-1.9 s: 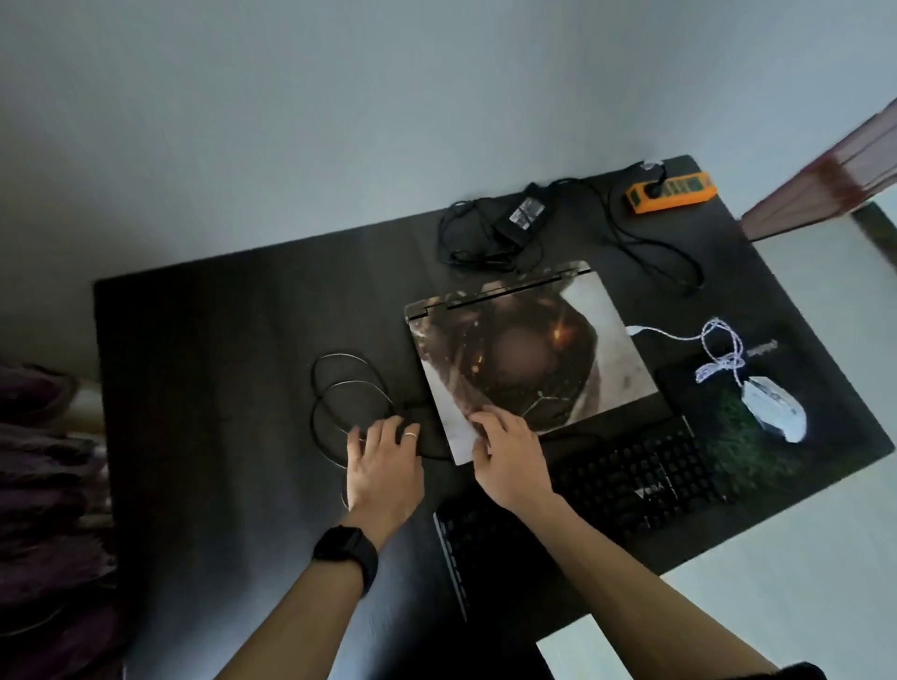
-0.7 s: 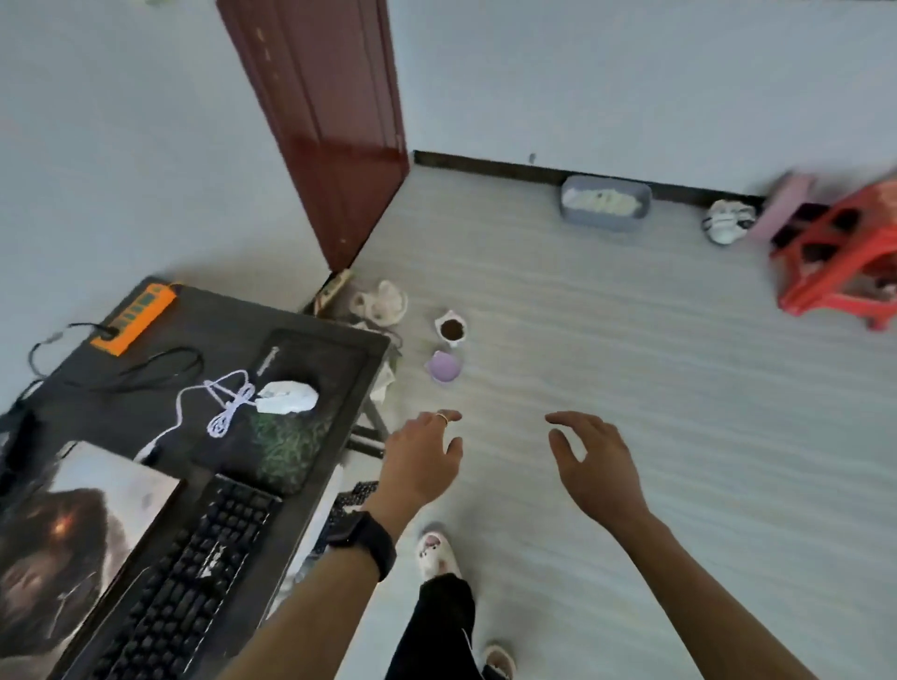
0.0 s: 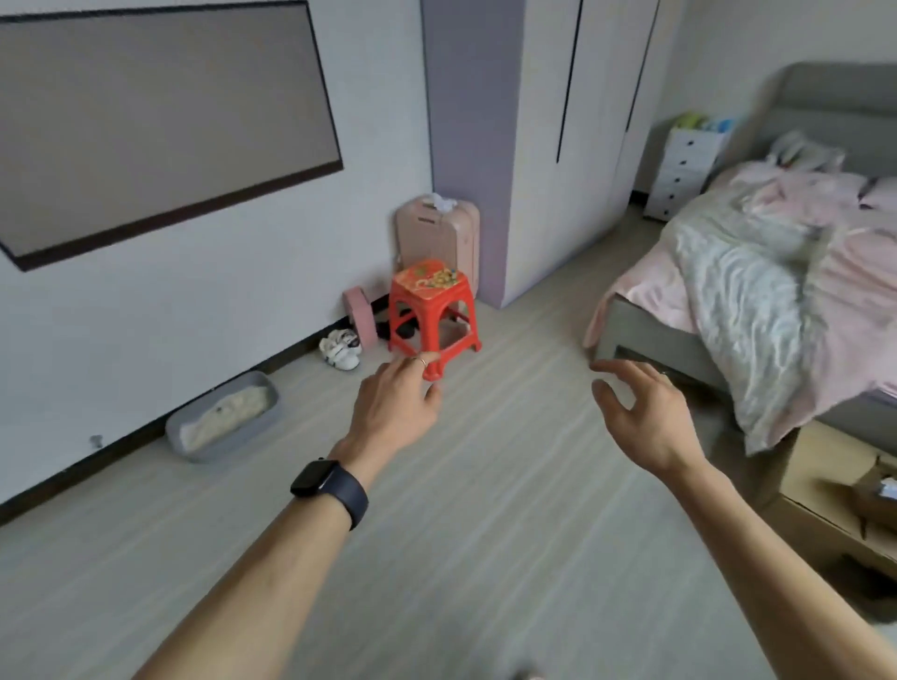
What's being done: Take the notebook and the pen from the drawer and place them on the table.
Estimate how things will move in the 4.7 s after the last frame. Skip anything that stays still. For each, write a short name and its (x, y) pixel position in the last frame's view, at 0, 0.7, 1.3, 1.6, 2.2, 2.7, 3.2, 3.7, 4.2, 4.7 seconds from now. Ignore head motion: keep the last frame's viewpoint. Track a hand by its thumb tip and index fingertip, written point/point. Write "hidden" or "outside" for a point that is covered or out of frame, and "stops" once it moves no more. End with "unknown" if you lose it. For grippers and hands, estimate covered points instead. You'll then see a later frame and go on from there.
left hand: (435, 386)/(436, 358) (512, 184)/(511, 177) (561, 147)/(563, 144) (594, 121)/(597, 120) (635, 103)/(638, 104) (673, 105)/(675, 107) (696, 99)/(696, 101) (713, 101)/(712, 105) (712, 122)/(712, 124) (707, 136)/(706, 140)
right hand: (596, 388)/(590, 371) (598, 189)/(595, 182) (617, 155)/(616, 151) (645, 129)/(645, 126) (676, 106)/(676, 104) (702, 104)/(702, 104) (721, 95)/(721, 95) (729, 98)/(730, 100) (727, 119)/(728, 122) (727, 137)/(733, 132)

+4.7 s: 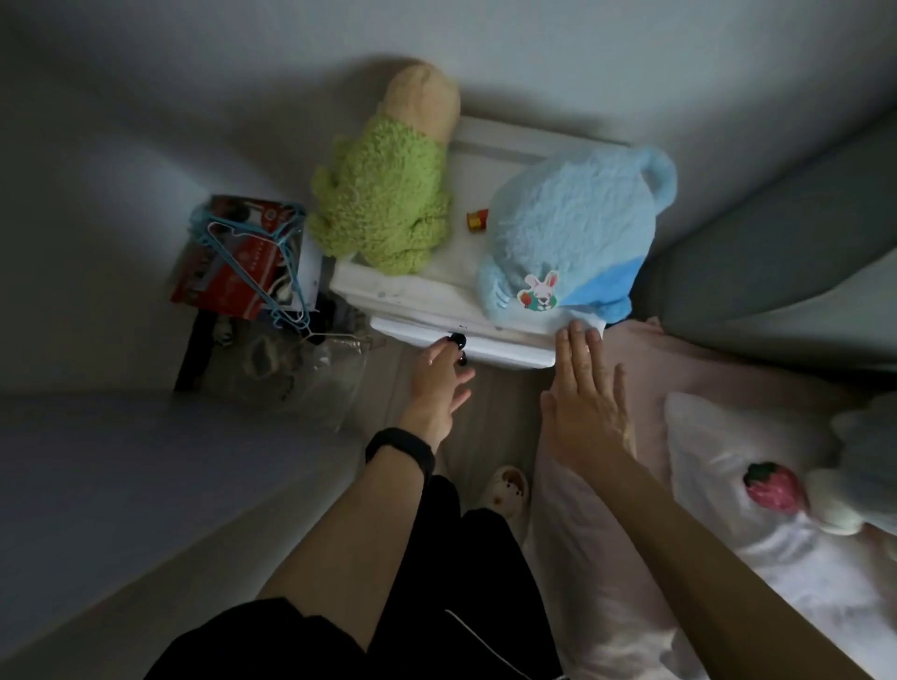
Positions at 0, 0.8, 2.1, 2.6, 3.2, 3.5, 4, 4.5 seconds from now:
purple illustrated notebook: hidden (428, 344) (429, 359) (437, 366) (427, 370) (390, 411) (347, 574) (355, 541)
black pen: hidden (462, 357) (462, 357) (444, 352) (404, 418) outside outside outside
white plastic drawer with black knob: (461, 341) (445, 365) (455, 391) (455, 391) (455, 391) (455, 391) (455, 391) (448, 390)
left hand: (456, 346)/(456, 345) (438, 418)/(437, 422) (417, 365)/(392, 351) (403, 361)/(398, 370) (392, 358)/(375, 376) (353, 424)/(348, 436) (318, 605)/(319, 617) (329, 564)/(334, 571)
right hand: (551, 398)/(570, 337) (500, 403)/(570, 333) (491, 373)/(509, 349) (487, 377)/(495, 384) (492, 405)/(483, 415) (493, 453)/(488, 453) (454, 509)/(445, 520) (467, 434)/(457, 444)

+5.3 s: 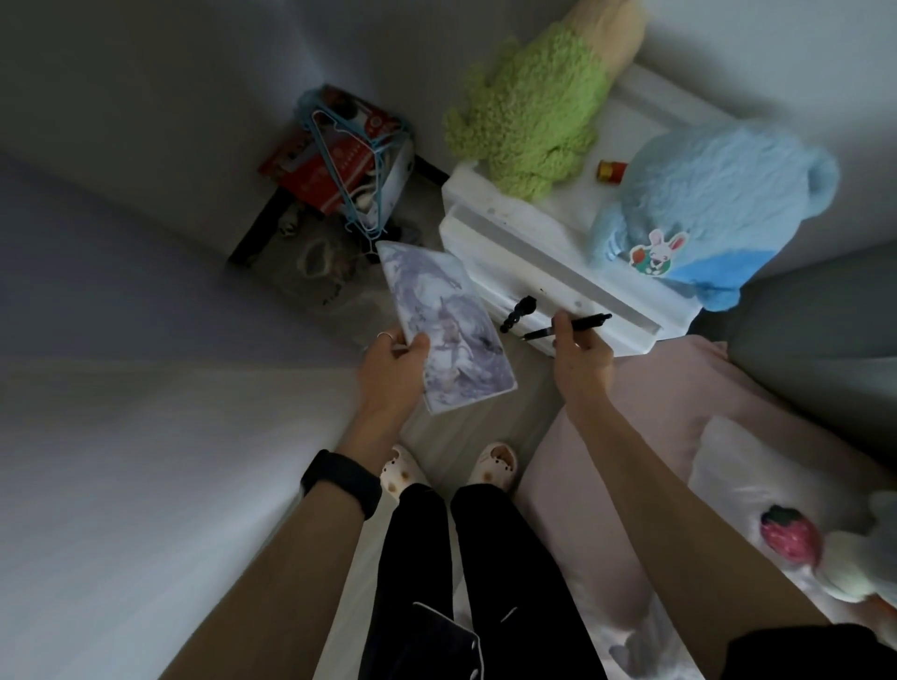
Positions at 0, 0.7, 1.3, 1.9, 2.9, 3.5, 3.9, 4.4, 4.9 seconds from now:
purple illustrated notebook: (447, 328) (452, 320) (294, 439) outside outside outside outside hidden hidden
black pen: (566, 327) (580, 339) (489, 423) outside outside outside outside outside hidden
white plastic drawer with black knob: (547, 283) (569, 290) (569, 290) (569, 290) hidden hidden hidden hidden hidden
left hand: (422, 333)/(421, 343) (426, 323)/(421, 332) (239, 461)/(246, 476) outside outside outside outside unknown
right hand: (564, 314)/(553, 326) (573, 323)/(561, 349) (470, 394)/(474, 437) outside outside outside outside outside unknown

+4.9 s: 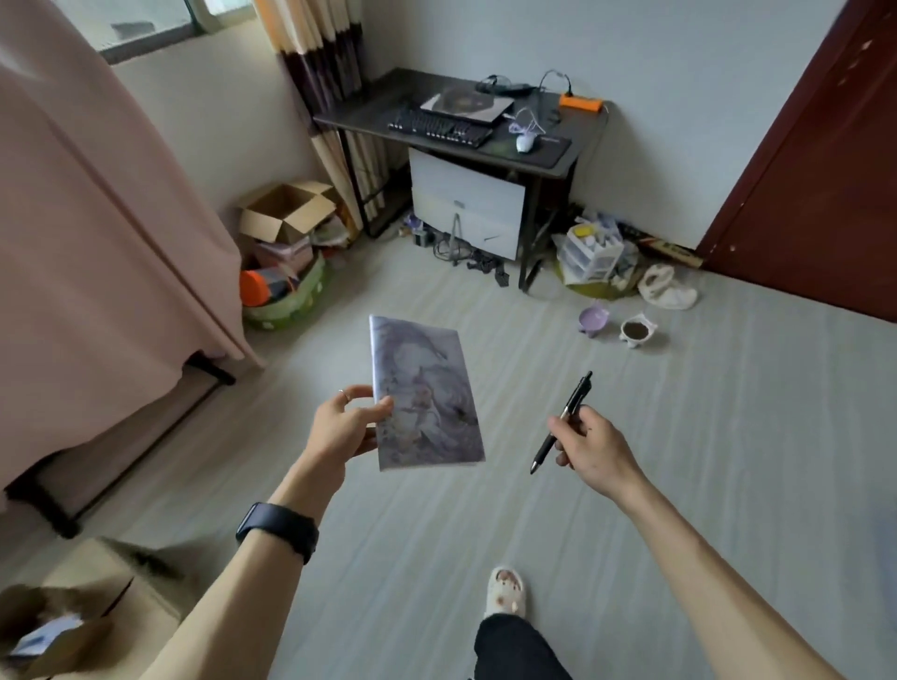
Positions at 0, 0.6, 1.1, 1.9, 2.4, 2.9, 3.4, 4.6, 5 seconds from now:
purple illustrated notebook: (426, 393) (372, 154) (335, 37) (325, 52) (352, 87) (361, 112) stops
black pen: (562, 422) (455, 147) (407, 52) (377, 58) (379, 92) (382, 109) stops
left hand: (394, 401)/(385, 393) (350, 155)/(345, 158) (318, 37)/(315, 39) (313, 49)/(312, 51) (342, 81)/(339, 83) (348, 103)/(348, 107) stops
right hand: (550, 422)/(559, 438) (446, 147)/(455, 161) (404, 46)/(414, 63) (374, 59)/(380, 66) (375, 91)/(381, 94) (380, 107)/(384, 112) (376, 106)/(383, 110) (385, 104)/(391, 112) (385, 103)/(393, 109)

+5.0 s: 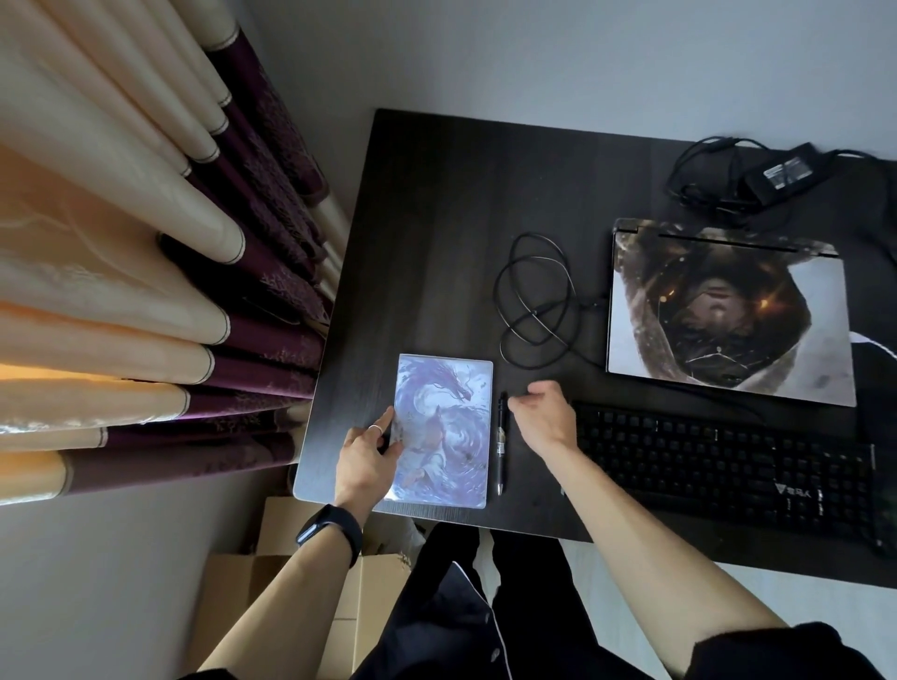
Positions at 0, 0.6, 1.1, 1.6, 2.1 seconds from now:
left hand: (399, 434)/(385, 406) (399, 433)/(386, 404) (400, 433)/(387, 405) (440, 433)/(426, 396) (646, 473)/(625, 420)
right hand: (511, 400)/(525, 392) (501, 441)/(508, 440) (501, 440)/(509, 438) (560, 468)/(560, 456) (746, 504)/(751, 469)

